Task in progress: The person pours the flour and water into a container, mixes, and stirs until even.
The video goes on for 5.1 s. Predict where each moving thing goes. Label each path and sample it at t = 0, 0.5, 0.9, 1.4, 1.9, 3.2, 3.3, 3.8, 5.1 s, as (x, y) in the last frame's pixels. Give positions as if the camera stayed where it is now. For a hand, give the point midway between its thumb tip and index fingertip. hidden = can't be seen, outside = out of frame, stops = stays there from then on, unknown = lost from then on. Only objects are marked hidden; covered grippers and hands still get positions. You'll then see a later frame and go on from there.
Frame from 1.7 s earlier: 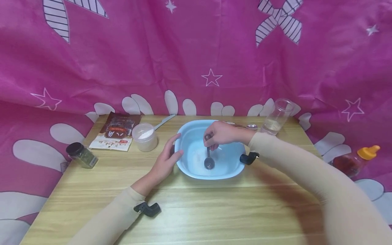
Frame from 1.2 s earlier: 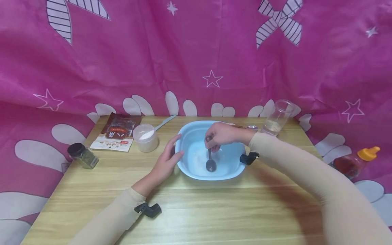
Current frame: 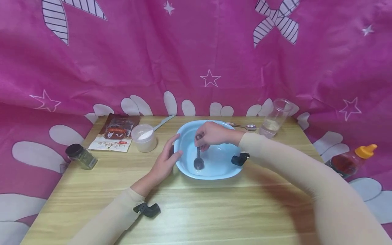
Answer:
dark metal spoon: (198, 156) (201, 148) (200, 138) (198, 139) (193, 143) (196, 141) (198, 138) (197, 138) (206, 143)
right hand: (192, 144) (196, 138) (196, 131) (194, 131) (190, 135) (193, 133) (195, 130) (193, 129) (202, 136)

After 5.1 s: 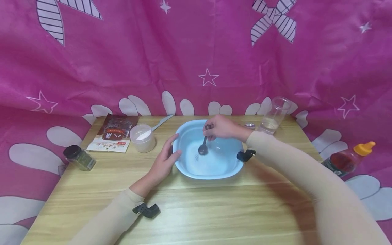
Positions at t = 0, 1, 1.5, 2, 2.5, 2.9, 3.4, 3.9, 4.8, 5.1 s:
dark metal spoon: (205, 143) (207, 156) (205, 157) (203, 155) (207, 151) (204, 149) (194, 146) (191, 151) (193, 156) (197, 137)
right hand: (201, 135) (200, 146) (198, 146) (197, 143) (199, 142) (197, 141) (190, 139) (187, 143) (187, 146) (193, 130)

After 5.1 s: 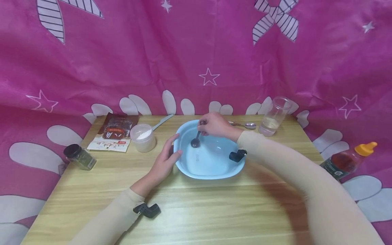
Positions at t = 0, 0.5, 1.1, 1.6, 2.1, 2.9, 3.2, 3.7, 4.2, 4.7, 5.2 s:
dark metal spoon: (198, 137) (211, 150) (222, 149) (223, 153) (223, 149) (220, 144) (220, 151) (224, 148) (224, 143) (220, 139) (218, 147)
right hand: (194, 130) (206, 140) (215, 142) (215, 144) (215, 142) (214, 137) (214, 140) (217, 140) (216, 137) (216, 133) (214, 140)

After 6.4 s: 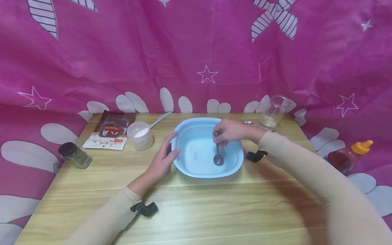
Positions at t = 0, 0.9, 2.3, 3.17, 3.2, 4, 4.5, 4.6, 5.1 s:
dark metal spoon: (218, 152) (216, 145) (208, 159) (207, 133) (208, 134) (196, 154) (212, 135) (216, 139) (193, 152)
right hand: (210, 143) (210, 136) (201, 151) (202, 126) (204, 126) (190, 145) (204, 128) (206, 133) (188, 143)

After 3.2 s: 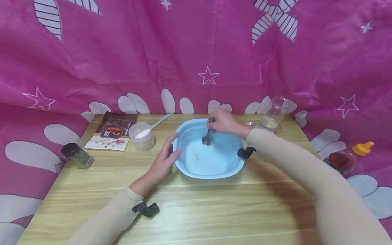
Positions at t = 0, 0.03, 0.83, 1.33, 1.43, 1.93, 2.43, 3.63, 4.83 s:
dark metal spoon: (208, 134) (209, 135) (197, 155) (213, 136) (217, 140) (194, 153) (212, 134) (207, 155) (194, 141)
right hand: (203, 127) (205, 127) (191, 146) (205, 129) (207, 134) (190, 143) (205, 128) (200, 145) (192, 135)

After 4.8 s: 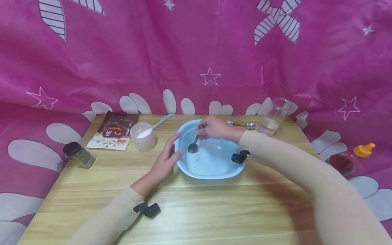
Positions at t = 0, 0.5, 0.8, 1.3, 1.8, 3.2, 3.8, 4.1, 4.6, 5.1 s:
dark metal spoon: (195, 142) (216, 146) (200, 150) (219, 140) (199, 142) (211, 157) (212, 137) (210, 154) (204, 138) (218, 136)
right hand: (194, 135) (208, 139) (196, 141) (212, 135) (198, 135) (204, 147) (207, 132) (203, 144) (200, 133) (212, 130)

